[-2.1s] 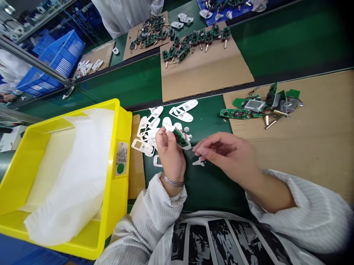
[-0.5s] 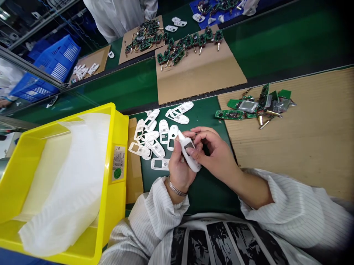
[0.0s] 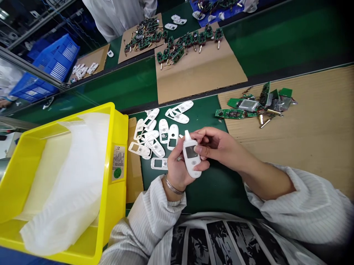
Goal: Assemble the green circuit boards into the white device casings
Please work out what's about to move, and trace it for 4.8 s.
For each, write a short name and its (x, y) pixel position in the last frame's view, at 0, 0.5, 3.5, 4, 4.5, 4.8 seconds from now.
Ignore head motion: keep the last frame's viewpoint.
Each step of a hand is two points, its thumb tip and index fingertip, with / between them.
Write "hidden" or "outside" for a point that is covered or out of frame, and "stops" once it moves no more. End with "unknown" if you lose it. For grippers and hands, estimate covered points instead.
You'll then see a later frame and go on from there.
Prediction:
white device casing with circuit board and screen: (191, 155) (196, 156) hidden outside stops
green circuit board with display: (234, 113) (234, 113) (234, 113) (222, 113) (210, 127) (195, 136)
left hand: (182, 135)/(199, 138) (191, 138)/(207, 139) (168, 176)/(166, 167) (174, 127)/(177, 123) (196, 140)/(201, 143) (191, 138)/(192, 123)
right hand: (193, 149)/(197, 143) (189, 160)/(195, 144) unknown

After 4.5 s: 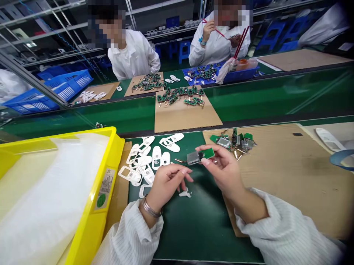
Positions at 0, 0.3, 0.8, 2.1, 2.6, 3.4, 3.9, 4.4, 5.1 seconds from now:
green circuit board with display: (197, 157) (186, 163) (187, 170) (184, 170) (185, 174) (185, 169) stops
left hand: (186, 167)/(191, 170) (182, 165)/(183, 153) (182, 167)/(192, 157) (186, 163)/(179, 163) (188, 164)/(181, 165) (192, 171)/(184, 161) (195, 174)/(188, 162) (197, 180)/(187, 161) (194, 175)/(188, 163)
right hand: (202, 157)/(202, 149) (192, 168)/(192, 160) (193, 166)/(193, 161) (191, 174)/(189, 171) (195, 170)/(194, 175) (192, 170)/(192, 174) (197, 167)/(197, 174) (191, 171)/(194, 173) (197, 163)/(196, 171)

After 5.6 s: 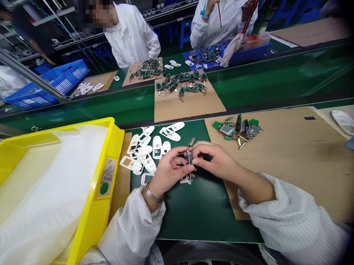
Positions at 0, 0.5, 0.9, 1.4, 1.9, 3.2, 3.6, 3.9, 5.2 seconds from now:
green circuit board with display: (190, 160) (189, 159) (188, 157) (182, 162) (183, 152) (186, 156) (182, 157) stops
small white cone-shaped probe cover: (185, 180) (185, 180) (185, 180) (185, 180) hidden (205, 141) (196, 152) stops
left hand: (195, 167)/(189, 150) (191, 160)/(190, 150) (191, 160)/(188, 148) (182, 157)/(185, 146) (189, 154)/(185, 147) (188, 161)/(190, 149) (186, 161)/(189, 147) (186, 160)/(187, 153) (190, 161)/(187, 149)
right hand: (190, 159)/(196, 163) (193, 151)/(195, 158) (193, 146)/(194, 151) (206, 133)/(205, 140) (181, 183)/(171, 182) (204, 142)/(204, 137) (194, 148)/(197, 150) (194, 150)/(194, 150) (192, 157)/(187, 152)

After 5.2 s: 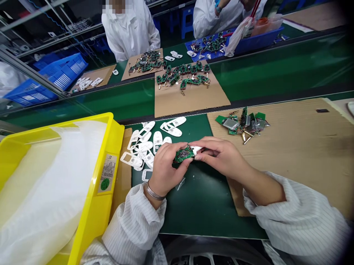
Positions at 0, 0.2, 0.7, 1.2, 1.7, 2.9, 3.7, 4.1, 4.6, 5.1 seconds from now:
green circuit board with display: (184, 155) (184, 154) (195, 134) (194, 135) (193, 136) (184, 149) (184, 162) (186, 159) (185, 158) (186, 156)
small white cone-shaped probe cover: (196, 150) (197, 150) (210, 134) (209, 135) (208, 135) (199, 146) (193, 154) (193, 153) (196, 154) (195, 151)
white casing faceplate: (158, 141) (158, 141) (158, 141) (158, 141) (167, 141) (178, 144) (181, 169) (181, 158) (183, 156) hidden
white casing faceplate: (167, 141) (167, 141) (167, 141) (167, 141) (172, 157) hidden hidden (173, 150) stops
left hand: (191, 157)/(188, 146) (194, 159)/(187, 146) (163, 140)/(161, 141) (153, 140)/(149, 138) (166, 145)/(163, 139) (169, 139)/(177, 134) (189, 154)/(193, 150) (192, 158)/(194, 151) (193, 158)/(195, 153) (192, 159)/(197, 153)
right hand: (193, 154)/(187, 148) (193, 153)/(187, 148) (202, 136)/(200, 133) (201, 137)/(199, 133) (200, 137)/(198, 133) (196, 148)/(187, 142) (193, 156)/(185, 150) (194, 154)/(184, 149) (194, 156)/(192, 153) (194, 156)/(192, 153)

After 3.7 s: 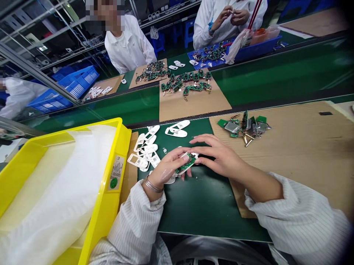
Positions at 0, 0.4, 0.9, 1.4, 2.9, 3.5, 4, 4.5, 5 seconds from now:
green circuit board with display: (187, 163) (189, 160) (188, 158) (189, 157) (182, 166) (186, 124) (189, 130) (185, 138) (185, 125)
small white cone-shaped probe cover: (196, 155) (195, 155) (198, 155) (197, 152) (193, 157) (198, 116) (199, 115) (198, 131) (202, 118)
white casing faceplate: (184, 168) (183, 158) (186, 156) hidden hidden (193, 102) (184, 117) (179, 124) (172, 112)
left hand: (191, 155)/(195, 152) (194, 159)/(197, 153) (195, 159)/(197, 154) (194, 160)/(200, 155) (190, 162)/(196, 150) (196, 128)/(198, 110) (199, 130)/(200, 117) (203, 143)/(196, 128) (187, 123)/(185, 115)
right hand: (196, 157)/(188, 151) (196, 156)/(187, 151) (196, 157)/(195, 154) (196, 157)/(194, 154) (194, 164)/(193, 156) (198, 118)/(198, 105) (199, 116)/(195, 109) (196, 134)/(184, 129) (197, 124)/(189, 119)

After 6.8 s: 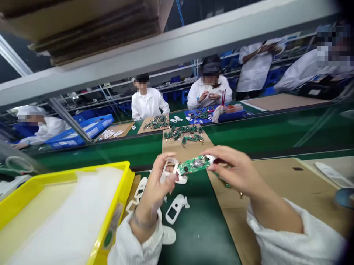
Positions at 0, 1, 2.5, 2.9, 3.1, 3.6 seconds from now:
green circuit board with display: (194, 165) (184, 180) (188, 176) (182, 186) (178, 196) (178, 184)
small white cone-shaped probe cover: (211, 159) (193, 177) (196, 169) (193, 181) (189, 192) (188, 178)
white casing faceplate: (171, 171) (180, 176) (187, 170) (183, 180) (181, 188) (184, 170)
left hand: (176, 170)/(175, 155) (193, 180)/(194, 171) (192, 182)/(199, 172) (192, 192)/(196, 178) (189, 199)/(188, 184) (183, 180)/(184, 174)
right hand: (204, 166)/(199, 158) (194, 178)/(184, 173) (194, 174)/(194, 170) (190, 183)/(194, 175) (188, 193)/(190, 182) (196, 176)/(190, 179)

